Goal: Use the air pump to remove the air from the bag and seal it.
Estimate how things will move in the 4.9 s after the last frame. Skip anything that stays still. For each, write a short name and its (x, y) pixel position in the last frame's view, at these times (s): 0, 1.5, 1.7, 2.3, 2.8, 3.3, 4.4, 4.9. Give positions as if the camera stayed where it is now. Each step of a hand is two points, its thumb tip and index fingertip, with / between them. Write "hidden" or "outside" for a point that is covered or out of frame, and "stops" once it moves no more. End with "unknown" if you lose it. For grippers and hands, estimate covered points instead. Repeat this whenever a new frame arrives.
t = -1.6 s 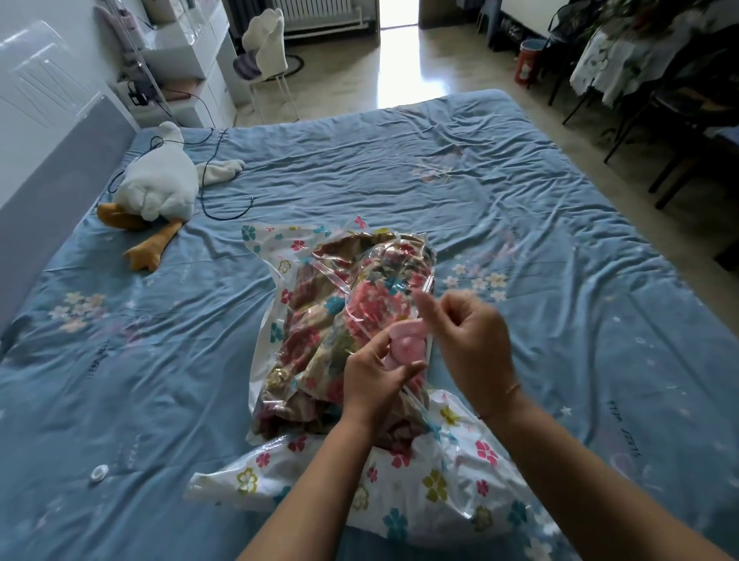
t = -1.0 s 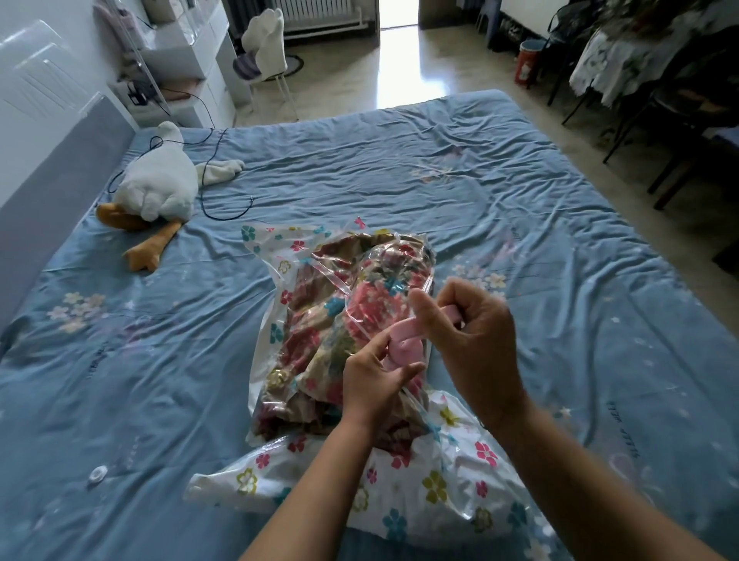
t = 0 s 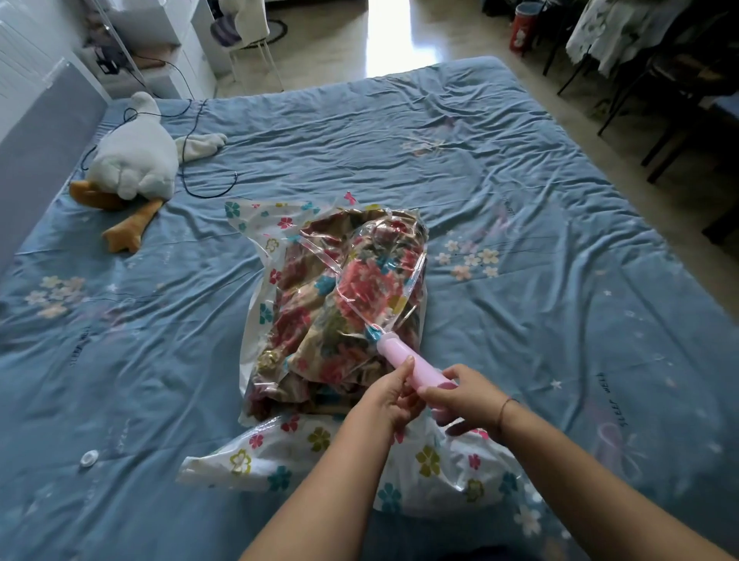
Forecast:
pink hand air pump: (413, 368) (193, 439) (101, 498) (35, 496) (30, 519) stops
floral vacuum bag with blanket: (337, 327) (354, 321) (355, 321) (339, 333) stops
small white valve cap: (89, 459) (89, 459) (89, 459) (89, 459) (96, 456) (128, 467) (387, 341) (389, 342)
left hand: (419, 356)/(427, 382) (203, 456)/(195, 457) (100, 508)/(91, 512) (41, 506)/outside (93, 536)/outside (78, 551)/outside (376, 339)/(378, 338) (385, 340)/(383, 337)
right hand: (420, 392)/(429, 384) (268, 449)/(272, 451) (184, 468)/(185, 468) (98, 458)/(109, 444) (96, 468)/(97, 452) (133, 464)/(136, 470) (393, 342)/(390, 334) (395, 345)/(401, 345)

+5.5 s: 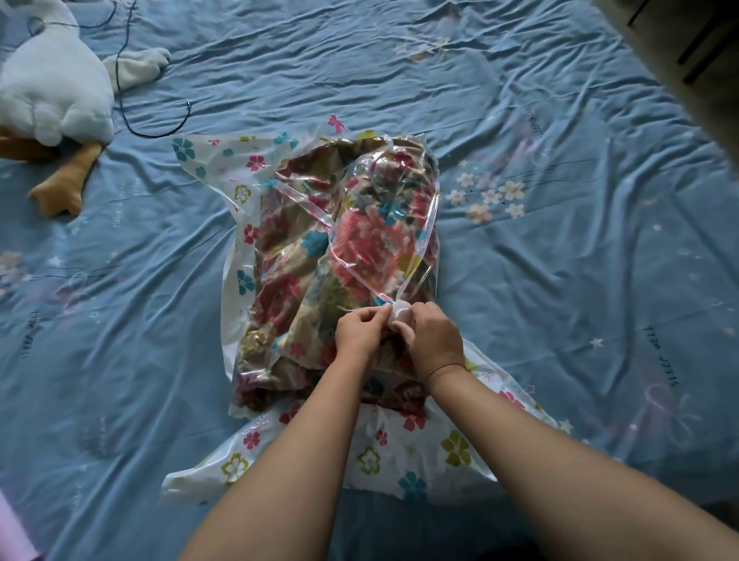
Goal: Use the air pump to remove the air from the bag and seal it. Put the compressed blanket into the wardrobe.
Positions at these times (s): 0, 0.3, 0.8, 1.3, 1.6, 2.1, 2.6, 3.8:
small white valve cap: (401, 312) (399, 315) (400, 316) (401, 317) (402, 317) (404, 315) (404, 315) (533, 491)
left hand: (391, 306)/(393, 313) (373, 301)/(391, 312) (376, 305)/(394, 314) (375, 305)/(394, 313) (380, 304)/(402, 314) (390, 319)/(399, 314) (390, 317)/(395, 314) outside
right hand: (394, 315)/(411, 317) (389, 311)/(419, 306) (406, 302)/(418, 318) (397, 317)/(412, 313) (401, 310)/(406, 316) (401, 314)/(413, 317) (404, 306)/(406, 324) outside

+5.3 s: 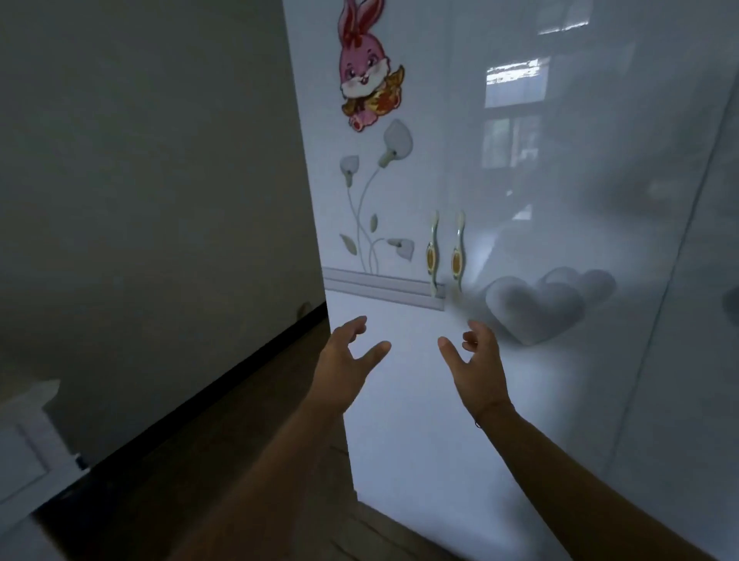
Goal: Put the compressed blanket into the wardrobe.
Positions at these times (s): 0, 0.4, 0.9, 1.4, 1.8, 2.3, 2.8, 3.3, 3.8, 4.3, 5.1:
white wardrobe door with rabbit sticker: (379, 249) (379, 249) (386, 212) (367, 236) (302, 265) (276, 259) (280, 250) (280, 250) (280, 250) (280, 250) hidden
white wardrobe door with heart pattern: (560, 272) (560, 272) (560, 272) (560, 272) (560, 272) (560, 272) (560, 272) (560, 272) (546, 281) (587, 307) (722, 330)
left hand: (388, 340)/(367, 315) (432, 253)/(421, 241) (435, 241)/(436, 247) (397, 261)/(399, 262) (291, 269)/(290, 251) (200, 262)/(207, 248) (219, 232)/(201, 212) (420, 259)/(415, 250) (441, 238)/(445, 232) (504, 266)/(522, 258) outside
right hand: (440, 341)/(465, 323) (430, 274)/(444, 265) (420, 274)/(426, 265) (412, 282)/(409, 283) (291, 305)/(299, 308) (202, 299)/(234, 283) (277, 283)/(301, 272) (446, 258)/(473, 248) (441, 273)/(453, 261) (496, 328)/(520, 319) outside

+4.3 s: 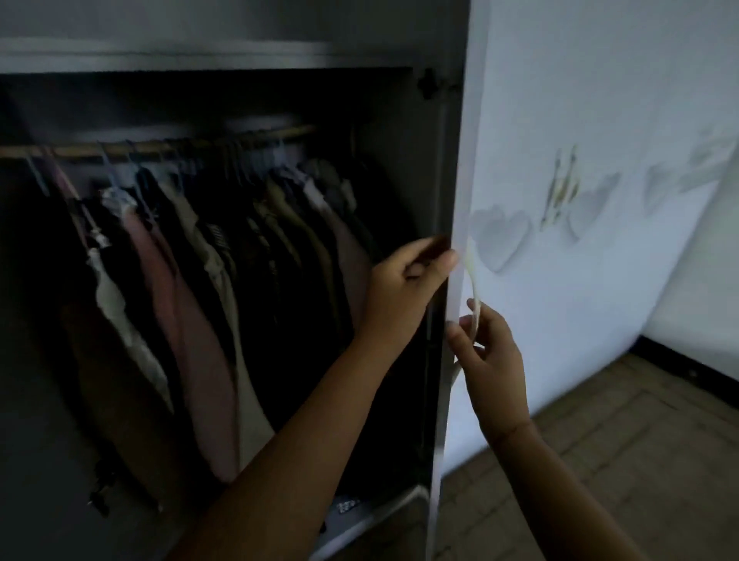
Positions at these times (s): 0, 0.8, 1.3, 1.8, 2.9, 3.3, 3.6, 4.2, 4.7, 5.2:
white wardrobe door with heart pattern: (468, 266) (541, 248) outside stops
left hand: (451, 255)/(445, 240) (668, 255)/(613, 208) outside outside unknown
right hand: (448, 326)/(457, 305) (657, 273)/(625, 273) (708, 307)/(708, 290) outside unknown

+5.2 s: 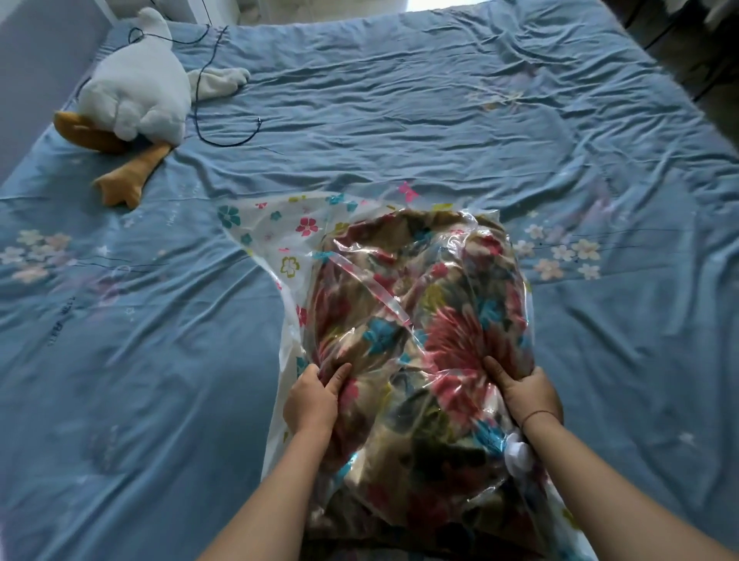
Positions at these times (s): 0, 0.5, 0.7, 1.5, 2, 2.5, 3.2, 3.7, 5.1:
floral vacuum bag with blanket: (416, 387) (467, 508) (559, 543) hidden hidden hidden hidden hidden hidden
small white valve cap: (518, 456) outside outside hidden hidden hidden hidden hidden hidden
left hand: (347, 360)/(321, 388) (351, 504)/(353, 531) (453, 501)/(450, 529) unknown
right hand: (483, 352)/(513, 376) (633, 524)/(642, 554) outside unknown

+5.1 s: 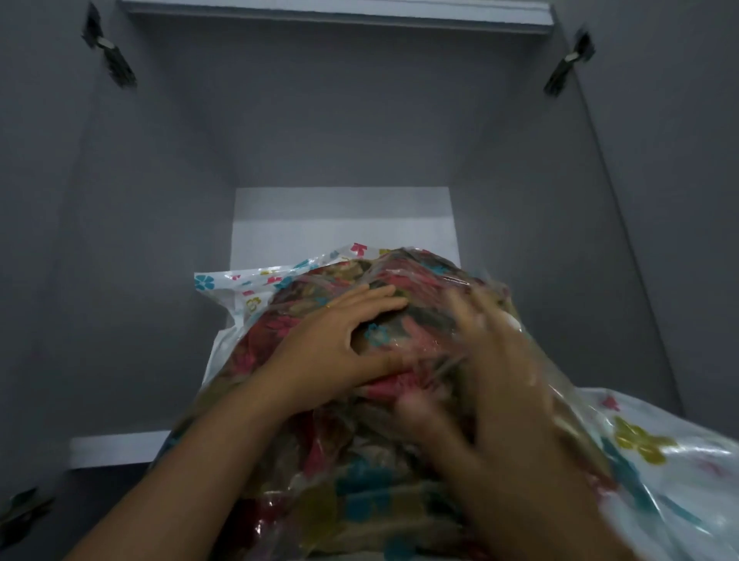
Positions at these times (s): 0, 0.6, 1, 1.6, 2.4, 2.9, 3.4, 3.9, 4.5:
floral vacuum bag with blanket: (387, 399) (374, 388) (385, 376) (403, 354) (410, 356) (403, 361) (397, 358) (364, 359) (342, 352)
right hand: (394, 394)/(430, 285) (400, 329)/(406, 269) unknown

